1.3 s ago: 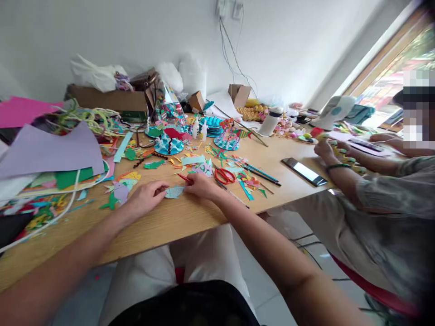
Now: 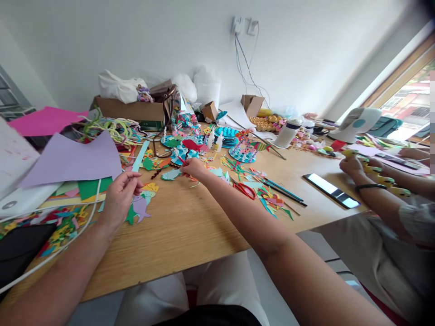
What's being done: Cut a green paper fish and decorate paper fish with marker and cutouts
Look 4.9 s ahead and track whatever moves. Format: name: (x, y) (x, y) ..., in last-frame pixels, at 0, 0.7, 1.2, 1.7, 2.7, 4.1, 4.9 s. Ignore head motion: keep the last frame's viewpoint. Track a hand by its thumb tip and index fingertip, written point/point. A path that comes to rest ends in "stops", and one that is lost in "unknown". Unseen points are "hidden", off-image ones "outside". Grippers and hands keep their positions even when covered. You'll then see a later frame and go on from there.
red pen: (184, 162) (181, 161) (188, 180) (188, 193) (187, 195) (184, 196) (197, 184)
yellow paper fish: hidden hidden hidden hidden hidden (152, 182) (177, 205)
left hand: (140, 179)/(141, 176) (137, 181)/(141, 177) (143, 189)/(145, 186) (143, 197)/(143, 192) (154, 190)/(157, 187) (143, 170)/(148, 171) (160, 177)/(155, 172)
right hand: (181, 171)/(181, 173) (181, 167)/(180, 167) (187, 187)/(187, 192) (192, 198)/(191, 203) (190, 199)/(188, 203) (190, 200)/(188, 205) (190, 192)/(189, 194)

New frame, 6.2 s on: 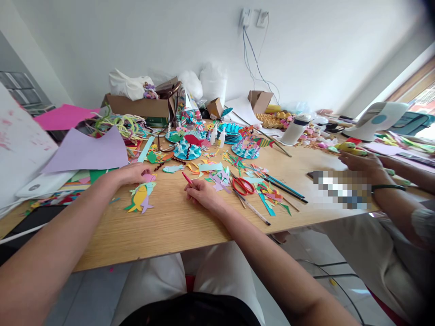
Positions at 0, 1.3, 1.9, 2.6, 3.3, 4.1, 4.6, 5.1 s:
small yellow paper fish: hidden hidden hidden hidden hidden (148, 170) (149, 164) (178, 185)
pink paper fish: (148, 177) (143, 168) (141, 195) (141, 195) hidden hidden hidden hidden
pink paper fish: hidden hidden (146, 178) (139, 173) (142, 197) stops
left hand: (154, 180)/(147, 179) (141, 165)/(145, 160) (141, 180)/(139, 179) (146, 168)/(145, 167) (143, 185)/(140, 183) (155, 171)/(154, 168) (151, 159)/(147, 158) (182, 184)/(176, 181)

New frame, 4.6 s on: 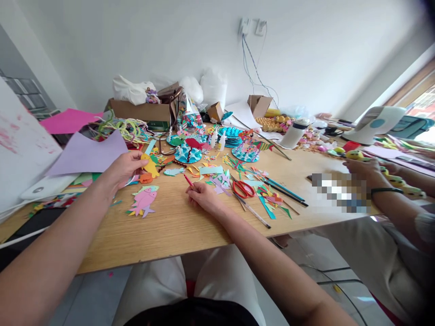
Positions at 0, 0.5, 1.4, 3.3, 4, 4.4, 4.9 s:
red pen: (190, 184) (193, 182) (200, 184) (223, 213) (222, 201) (213, 197) (208, 204)
small yellow paper fish: (150, 167) (179, 188) (192, 202) stops
left hand: (152, 163)/(148, 161) (183, 187)/(177, 184) (176, 209)/(185, 210) (168, 307)/(193, 268) (177, 218)/(184, 208) (182, 215)/(187, 207) (184, 214)/(190, 208)
right hand: (188, 193)/(188, 195) (186, 191)/(189, 193) (201, 189)/(201, 193) (216, 200)/(210, 202) (209, 197)/(211, 203) (202, 196)/(201, 197) (197, 203)/(195, 202)

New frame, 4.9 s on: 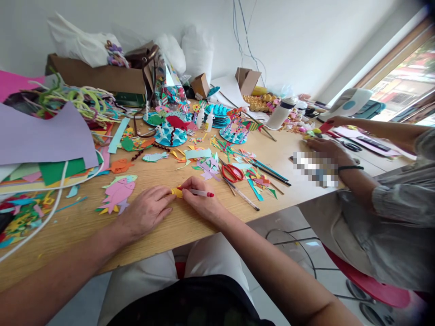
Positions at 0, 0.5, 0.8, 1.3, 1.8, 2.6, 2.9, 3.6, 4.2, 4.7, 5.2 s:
red pen: (196, 192) (195, 192) (194, 192) (194, 193) (194, 194) (195, 192) (195, 192) (195, 191) (214, 192) (215, 184) (220, 189)
clear pen with black tip: (246, 198) (246, 198) (246, 198) (246, 198) (246, 198) (246, 198) (246, 198) (246, 198) (246, 198) (244, 188) (241, 176)
right hand: (184, 192)/(182, 191) (182, 192)/(180, 191) (181, 192)/(180, 192) (181, 193)/(180, 193) (181, 194)/(180, 194) (183, 192)/(181, 192) (182, 192)/(181, 193) (184, 191)/(183, 191) (213, 186)/(203, 184) (220, 183)/(215, 181) (243, 183)/(235, 175)

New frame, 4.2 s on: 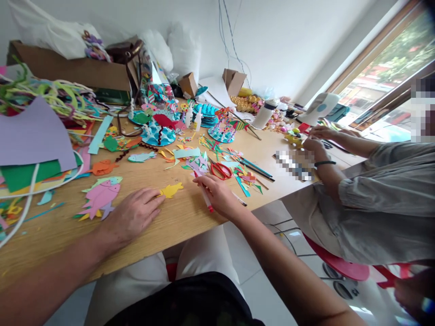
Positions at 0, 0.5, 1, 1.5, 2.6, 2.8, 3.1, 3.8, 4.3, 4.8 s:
clear pen with black tip: (239, 198) (234, 186) (230, 174) (192, 201) (186, 198) (187, 198) (186, 198) (187, 197) (187, 198) (188, 189)
right hand: (202, 185)/(192, 184) (209, 182)/(204, 180) (231, 181)/(223, 174) (175, 198)/(179, 191) (176, 196)/(169, 196) (175, 197)/(169, 196) (176, 197)/(169, 196) (177, 195)/(171, 196) (178, 195)/(173, 195) (179, 190)/(173, 188)

